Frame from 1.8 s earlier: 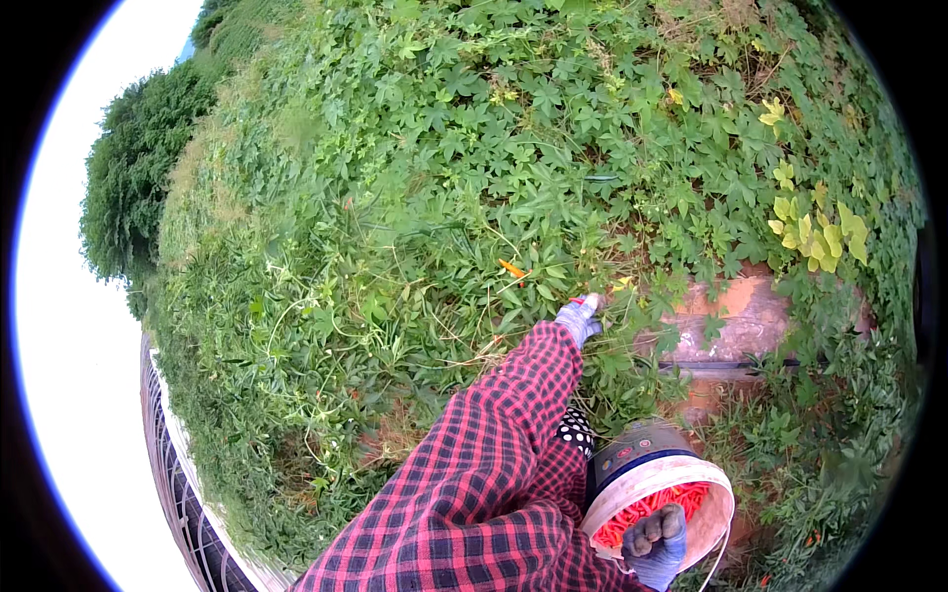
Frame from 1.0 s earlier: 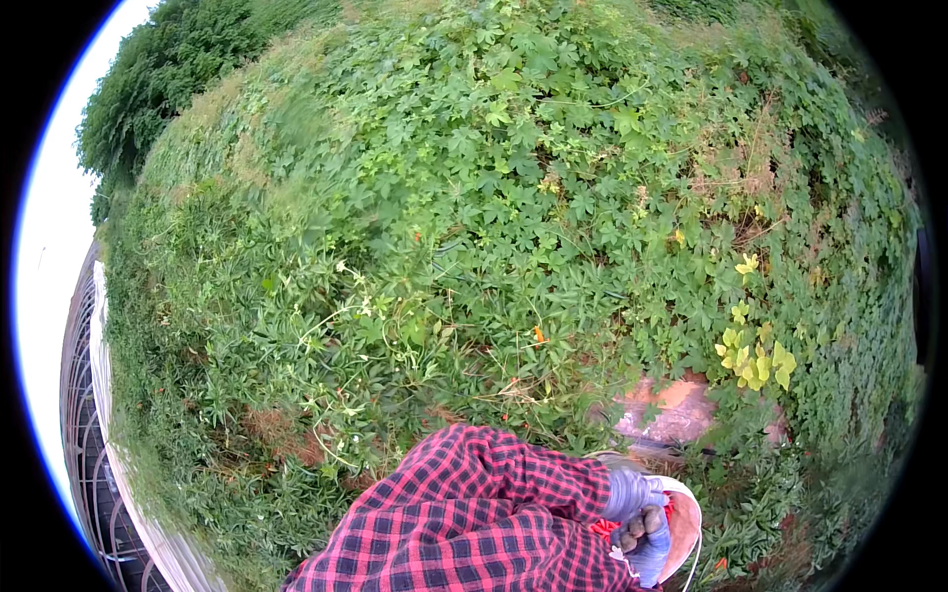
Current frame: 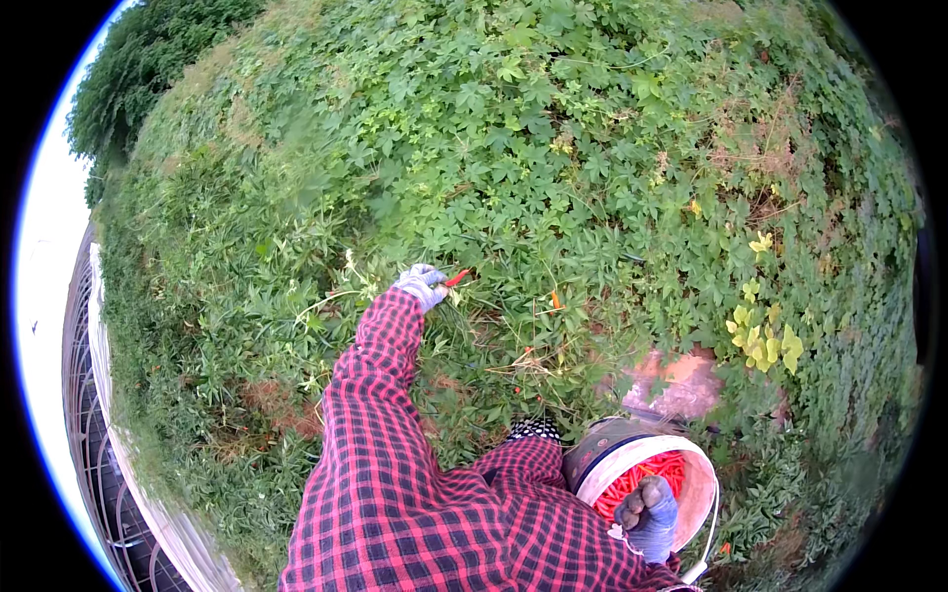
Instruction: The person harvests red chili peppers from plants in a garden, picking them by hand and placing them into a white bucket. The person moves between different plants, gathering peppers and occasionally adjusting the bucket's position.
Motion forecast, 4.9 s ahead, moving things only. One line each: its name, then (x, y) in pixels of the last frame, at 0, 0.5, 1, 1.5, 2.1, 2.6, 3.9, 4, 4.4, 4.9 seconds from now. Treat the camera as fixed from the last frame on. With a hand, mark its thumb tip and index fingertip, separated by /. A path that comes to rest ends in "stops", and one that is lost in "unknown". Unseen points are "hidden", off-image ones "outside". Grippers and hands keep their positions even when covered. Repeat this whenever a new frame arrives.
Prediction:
white bucket of red chilies: (641, 484) (645, 492) (651, 474) (648, 459) (634, 484) (703, 530) outside outside outside outside
orange-red chili pepper: (456, 278) (444, 206) (444, 206) (464, 239) (433, 272) (414, 268) hidden hidden hidden hidden
left hand: (451, 292)/(444, 277) (419, 291)/(416, 286) (404, 193)/(401, 196) (465, 259)/(456, 249) (435, 278)/(426, 275) (420, 263)/(416, 274) (603, 554)/(613, 546) (602, 561)/(614, 556) outside outside
right hand: (655, 490)/(649, 485) (677, 489)/(669, 489) (668, 479)/(659, 481) (653, 467)/(652, 475) (658, 470)/(654, 473) (661, 498)/(651, 490) outside outside outside outside

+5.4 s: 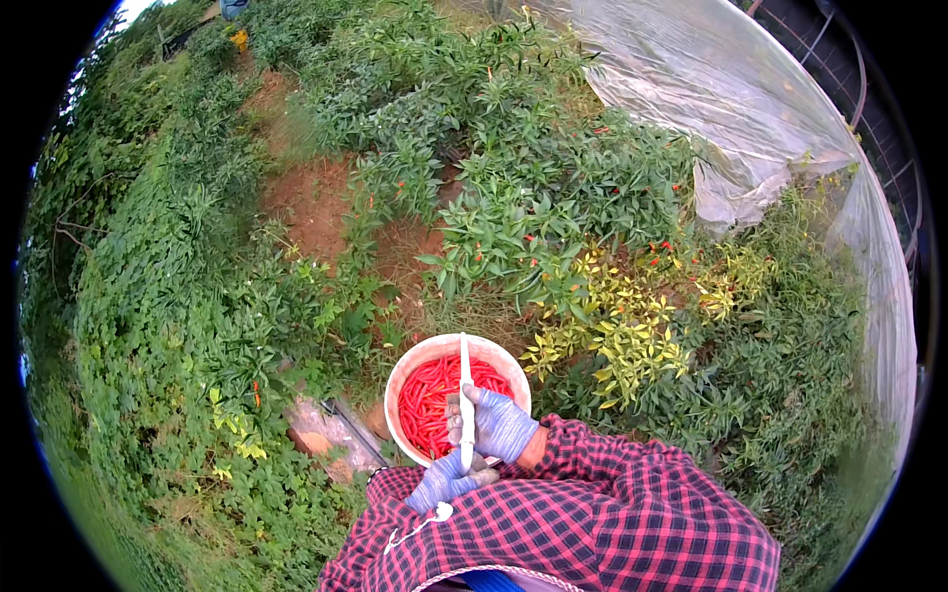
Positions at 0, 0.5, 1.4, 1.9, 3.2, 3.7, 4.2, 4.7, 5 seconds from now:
white bucket of red chilies: (453, 400) (463, 355) (271, 261) (277, 311) (245, 295) (253, 128) (247, 93) (301, 146) (306, 177)
left hand: (488, 476)/(490, 465) (456, 415)/(461, 412) (373, 121)/(384, 120) (207, 210)/(211, 197) (165, 309)/(165, 300) (220, 126)/(224, 121) (287, 56)/(296, 60) (306, 141)/(307, 147) (283, 161)/(287, 164)
right hand: (471, 385)/(456, 399) (452, 346)/(451, 354) (247, 307)/(263, 289) (379, 185)/(378, 189) (417, 195)/(424, 192) (405, 168)/(408, 171) (298, 146)/(301, 150) (332, 188)/(342, 193) (384, 186)/(385, 188)

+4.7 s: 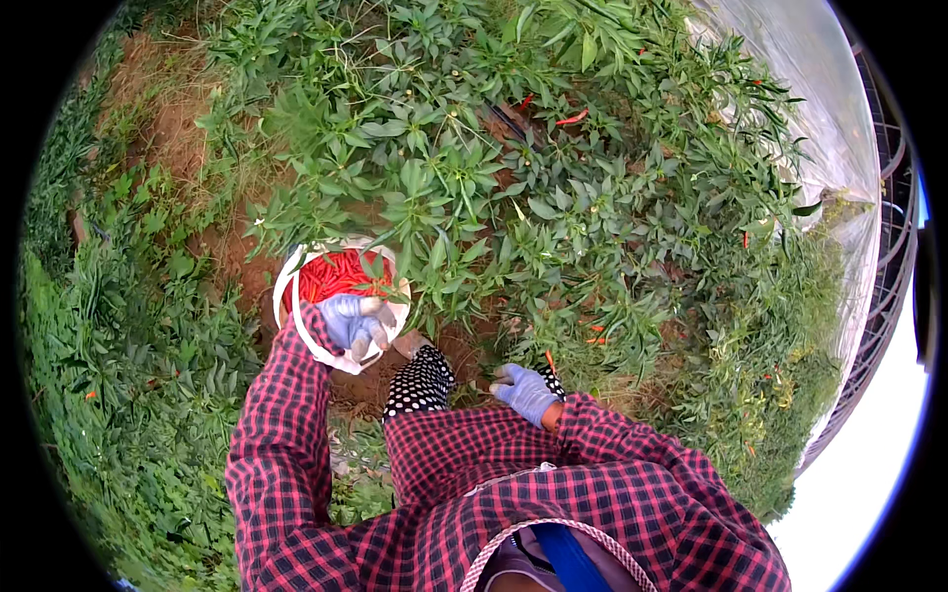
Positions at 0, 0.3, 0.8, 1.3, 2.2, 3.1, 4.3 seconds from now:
white bucket of red chilies: (341, 293) (323, 276) (282, 261) stops
orange chili pepper: (597, 329) (597, 329) (597, 329) (683, 311) (667, 338) hidden hidden
left hand: (372, 303)/(387, 319) (258, 268)/(269, 268) (266, 319)/(267, 315) (634, 283)/(624, 273) (642, 321)/(636, 324) (580, 401)/(567, 387) (435, 423)/(431, 415)
right hand: (494, 388)/(497, 374) (582, 367)/(579, 363) (607, 332)/(605, 327) (670, 312)/(661, 307) (644, 352)/(642, 346) (523, 331)/(501, 318) (599, 309)/(581, 306)

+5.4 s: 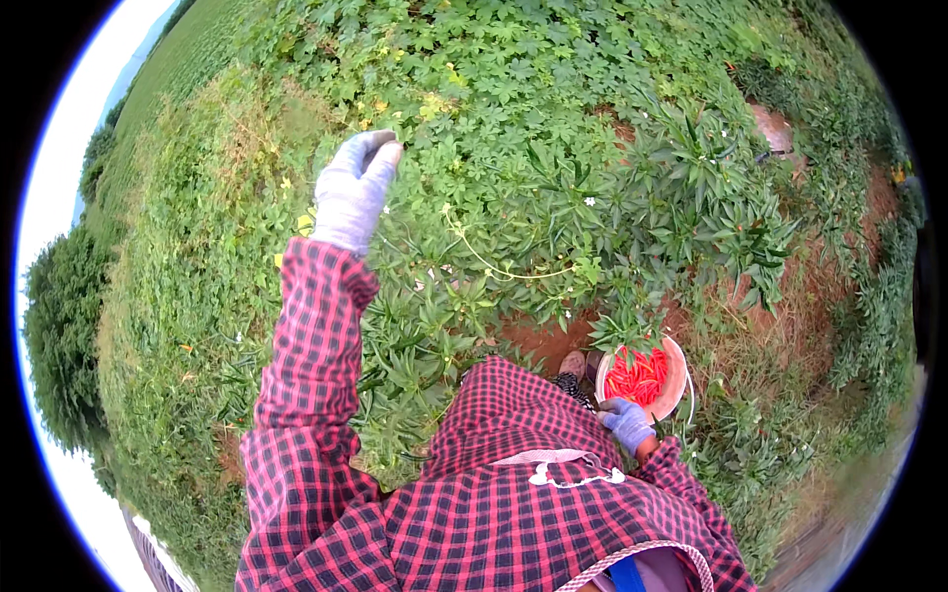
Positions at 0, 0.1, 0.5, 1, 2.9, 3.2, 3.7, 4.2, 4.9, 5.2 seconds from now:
leafy chili plant branch: hidden hidden (397, 320) (374, 317) (399, 362) (390, 355) (379, 326) (346, 256) (439, 314) hidden
left hand: (395, 162)/(386, 147) (417, 191)/(391, 173) (466, 364)/(458, 352) (466, 332)/(443, 306) (485, 374)/(470, 362) (479, 365)/(463, 349) (466, 354)/(452, 337) (434, 260)/(419, 242) (429, 324)/(431, 325) (450, 247)/(440, 248)
right hand: (603, 414)/(604, 407) (600, 400)/(601, 388) (508, 348)/(502, 330) (453, 338)/(449, 328) (514, 218)/(513, 213) (518, 228)/(518, 229) (501, 225)/(503, 226) (480, 267)/(486, 270) (485, 283)/(494, 280) (485, 281)/(491, 282)

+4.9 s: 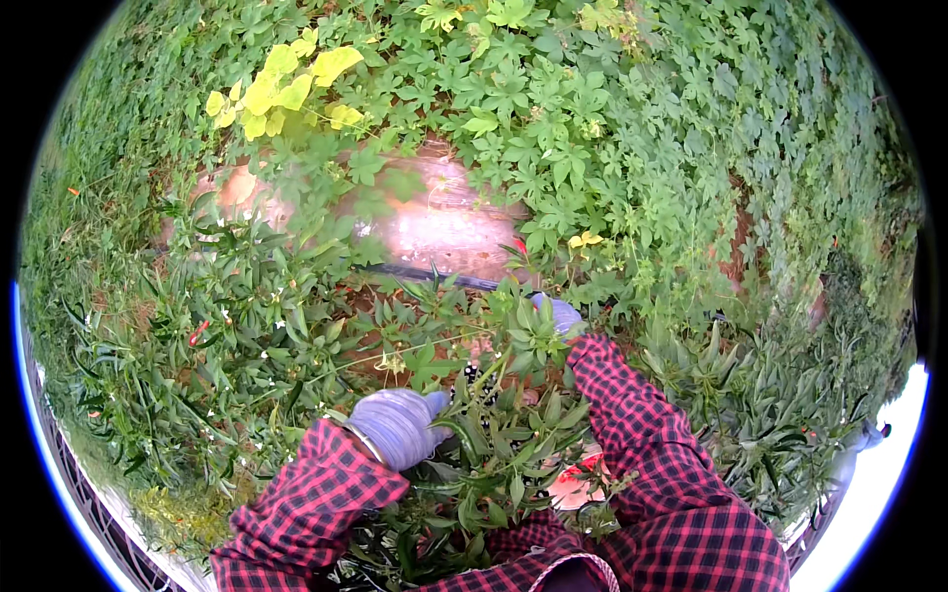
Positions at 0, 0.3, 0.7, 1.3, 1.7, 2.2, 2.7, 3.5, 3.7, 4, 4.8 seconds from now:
handful of red chili peppers: hidden hidden hidden (553, 244) (565, 261) (533, 239) (534, 257) (550, 252) (658, 264) (681, 306) (630, 276)
thin chili plant stem: hidden hidden (521, 255) (512, 248) (491, 240) (512, 246) (523, 231) (518, 231) (497, 239) hidden hidden
left hand: (444, 418)/(438, 398) (521, 257)/(499, 238) (540, 281)/(536, 278) (531, 282)/(528, 275) (527, 279)/(528, 277) (536, 290)/(535, 286) (535, 275)/(540, 267) (539, 277)/(534, 270) (525, 289)/(507, 268) (586, 317)/(587, 274) (572, 377)/(575, 357)
right hand: (521, 315)/(529, 307) (522, 310)/(523, 307) (519, 314)/(519, 316) (532, 253)/(542, 246) (557, 243)/(558, 260) (528, 251)/(534, 243) (522, 272)/(528, 269) (554, 258)/(550, 257) (674, 241)/(662, 244) (684, 292)/(676, 294) (615, 306)/(617, 290)

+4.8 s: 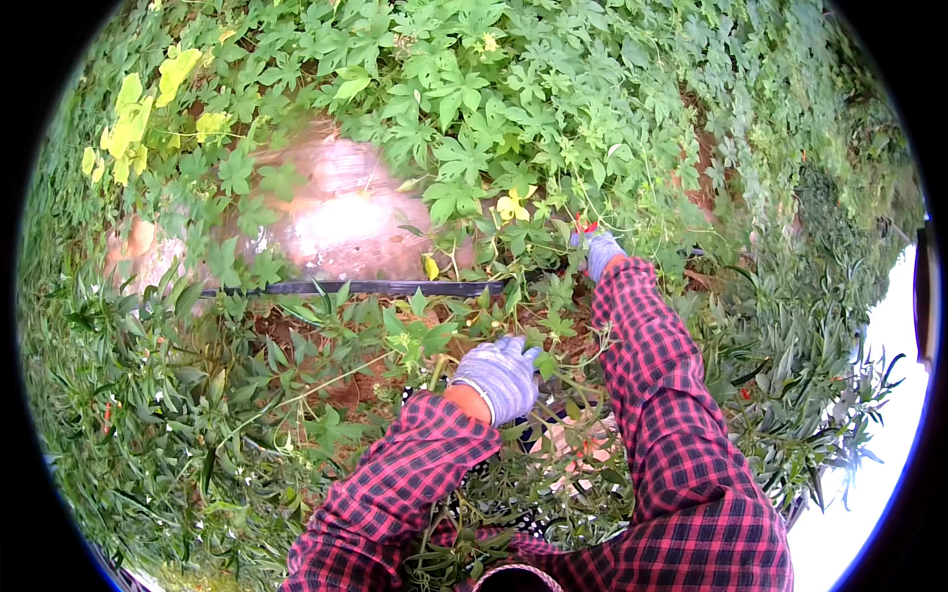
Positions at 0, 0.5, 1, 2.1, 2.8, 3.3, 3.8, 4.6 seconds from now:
handful of red chili peppers: (587, 229) (582, 247) (599, 289) (698, 333) outside (651, 533) hidden hidden
left hand: (535, 377)/(533, 349) (524, 376)/(523, 347) (506, 373)/(510, 348) (498, 290)/(496, 252) outside (637, 574)/(645, 555) (623, 431)/(643, 397) (584, 436)/(602, 407)
right hand: (576, 268)/(574, 249) (573, 242)/(573, 248) (615, 274)/(609, 276) (701, 318)/(684, 319) outside (655, 537)/(649, 521) (581, 536)/(576, 529) (650, 372)/(646, 364)

